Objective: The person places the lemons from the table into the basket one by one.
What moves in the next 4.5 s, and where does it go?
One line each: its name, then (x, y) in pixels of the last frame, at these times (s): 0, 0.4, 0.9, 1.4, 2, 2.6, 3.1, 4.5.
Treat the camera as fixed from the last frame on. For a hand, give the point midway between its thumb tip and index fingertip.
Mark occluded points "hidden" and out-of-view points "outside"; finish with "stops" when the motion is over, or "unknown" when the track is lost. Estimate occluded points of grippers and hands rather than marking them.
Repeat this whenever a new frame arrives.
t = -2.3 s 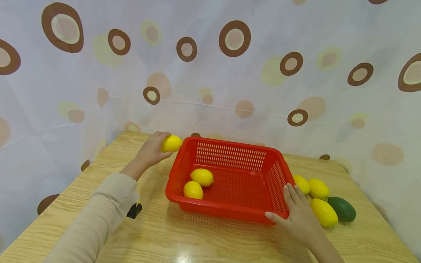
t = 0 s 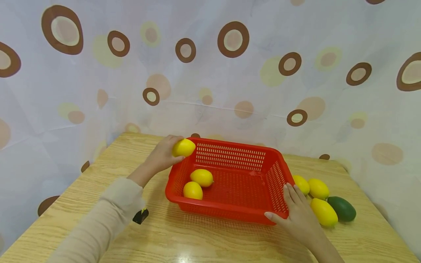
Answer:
yellow lemon: (184, 148) (188, 150) (193, 155) (197, 159) (205, 164) (209, 167) (214, 172) (219, 187)
left hand: (190, 147) (194, 149) (200, 154) (204, 158) (211, 162) (215, 165) (220, 171) (225, 184)

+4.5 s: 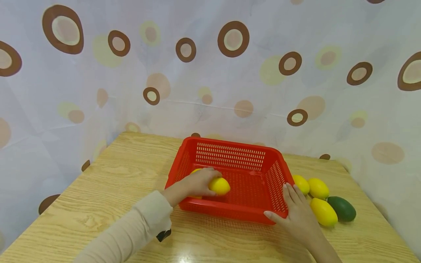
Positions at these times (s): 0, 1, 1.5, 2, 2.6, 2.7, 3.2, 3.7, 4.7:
left hand: (225, 184) (223, 184) (220, 172) (206, 160) (201, 162) (200, 164) (198, 169) (191, 173) (190, 177)

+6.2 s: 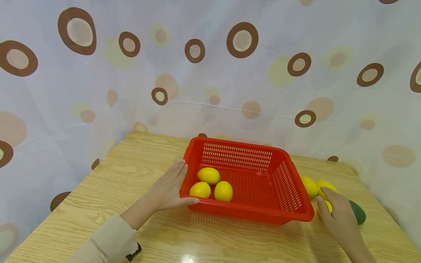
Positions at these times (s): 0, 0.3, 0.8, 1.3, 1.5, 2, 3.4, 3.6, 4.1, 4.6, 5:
large oblong yellow fruit: (328, 210) (328, 210) (331, 214) (331, 213) (330, 213) (330, 212) (327, 214) (327, 214) (326, 214) (325, 207) (325, 199)
right hand: (319, 190) (324, 197) (327, 205) (327, 208) (328, 208) (328, 208) (325, 209) (325, 210) (325, 210) (325, 202) (324, 195)

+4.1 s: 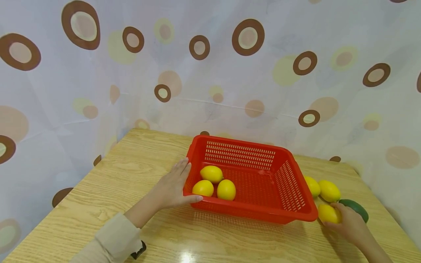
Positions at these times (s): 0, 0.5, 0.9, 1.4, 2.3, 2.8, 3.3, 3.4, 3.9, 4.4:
large oblong yellow fruit: (330, 215) (328, 207) (329, 199) (327, 198) (328, 191) (328, 186) (322, 181) (320, 179) (307, 173) (298, 173)
right hand: (327, 210) (328, 203) (327, 195) (324, 195) (326, 189) (324, 183) (318, 176) (316, 175) (305, 170) (297, 170)

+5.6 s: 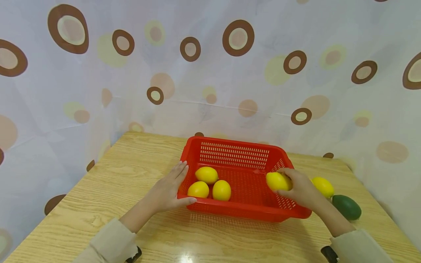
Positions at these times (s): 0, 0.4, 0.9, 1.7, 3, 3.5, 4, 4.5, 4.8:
large oblong yellow fruit: (279, 183) (275, 186) (272, 191) (270, 196) (269, 204) stops
right hand: (277, 180) (274, 183) (270, 189) (269, 194) (268, 195) (273, 181) (285, 171) (298, 168) (303, 168)

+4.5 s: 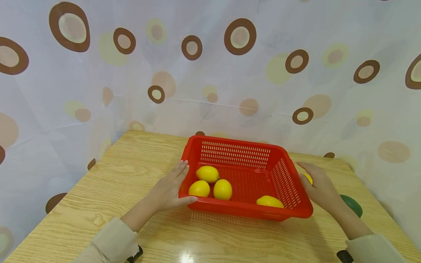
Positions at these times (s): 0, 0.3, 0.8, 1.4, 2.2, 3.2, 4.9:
right hand: (299, 168) (305, 168) (311, 169) (309, 173) (304, 174) (302, 176) (302, 180)

